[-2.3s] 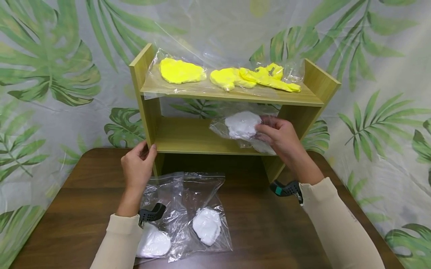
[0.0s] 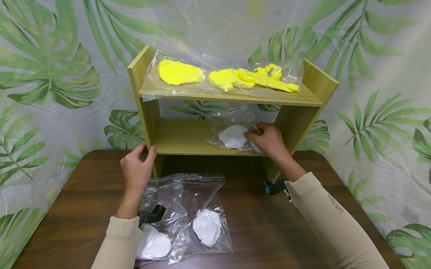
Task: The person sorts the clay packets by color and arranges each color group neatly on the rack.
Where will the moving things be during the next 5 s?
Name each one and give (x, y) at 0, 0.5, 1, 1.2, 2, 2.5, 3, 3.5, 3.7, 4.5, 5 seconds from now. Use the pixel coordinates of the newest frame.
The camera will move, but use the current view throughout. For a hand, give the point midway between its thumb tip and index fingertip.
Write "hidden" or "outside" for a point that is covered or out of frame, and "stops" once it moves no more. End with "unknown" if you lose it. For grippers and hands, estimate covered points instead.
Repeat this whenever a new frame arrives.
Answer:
right hand: (250, 134) (249, 135) (256, 129) (259, 129) (257, 157) (250, 178) (241, 190) (238, 197) (237, 199) (229, 209) (226, 214)

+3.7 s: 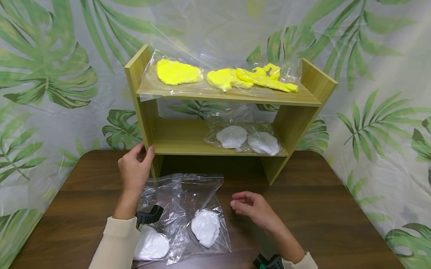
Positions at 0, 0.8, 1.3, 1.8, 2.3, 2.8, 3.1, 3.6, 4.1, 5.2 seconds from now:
white clay packet in clear zip bag: (203, 224) (203, 224) (203, 224) (203, 226) (205, 226) (212, 222) (213, 222) (216, 218) (222, 210) (225, 215)
right hand: (236, 199) (228, 209) (225, 214) (224, 220) (225, 219) (226, 215) (227, 218) (228, 213) (235, 205) (241, 206)

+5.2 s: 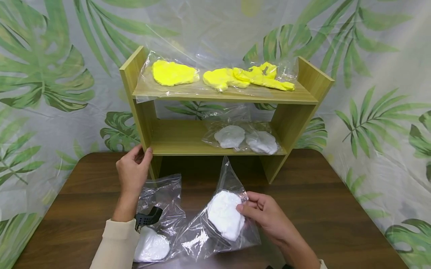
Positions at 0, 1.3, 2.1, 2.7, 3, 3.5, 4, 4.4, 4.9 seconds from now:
white clay packet in clear zip bag: (224, 215) (224, 203) (218, 165) (215, 138) (211, 131) (201, 123) (201, 122) (206, 127) (211, 130)
right hand: (239, 205) (244, 190) (236, 157) (233, 132) (228, 124) (219, 114) (216, 115) (220, 117) (222, 120)

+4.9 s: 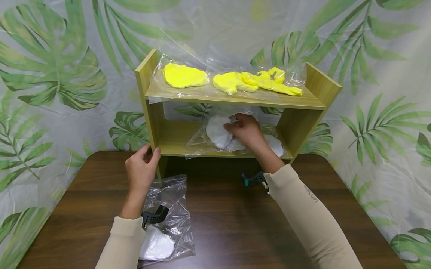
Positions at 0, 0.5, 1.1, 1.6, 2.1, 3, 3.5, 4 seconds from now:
right hand: (229, 123) (229, 130) (228, 128) (238, 126) (264, 132) (305, 143) (294, 145) (293, 148)

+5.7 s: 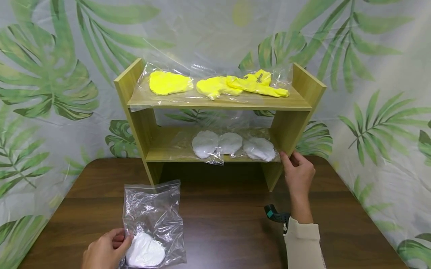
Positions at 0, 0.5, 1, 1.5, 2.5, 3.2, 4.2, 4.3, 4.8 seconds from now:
oval white clay packet in clear zip bag: (147, 246) (148, 247) (149, 246) (147, 244) (152, 248) (167, 247) (183, 221) (183, 214) (191, 171)
left hand: (134, 230) (137, 239) (136, 239) (137, 234) (148, 236) (163, 230) (177, 206) (177, 198) (184, 161)

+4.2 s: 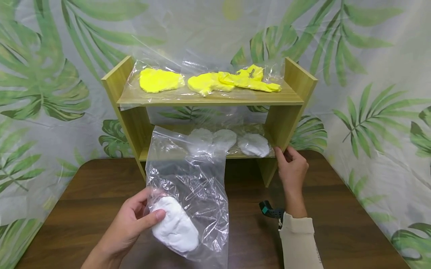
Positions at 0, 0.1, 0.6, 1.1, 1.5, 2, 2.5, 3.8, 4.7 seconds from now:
oval white clay packet in clear zip bag: (176, 220) (176, 212) (184, 169) (182, 145) (180, 138) (175, 141) (175, 143) (171, 145) (171, 145)
left hand: (170, 204) (170, 197) (177, 159) (176, 135) (174, 127) (168, 129) (165, 131) (163, 133) (154, 147)

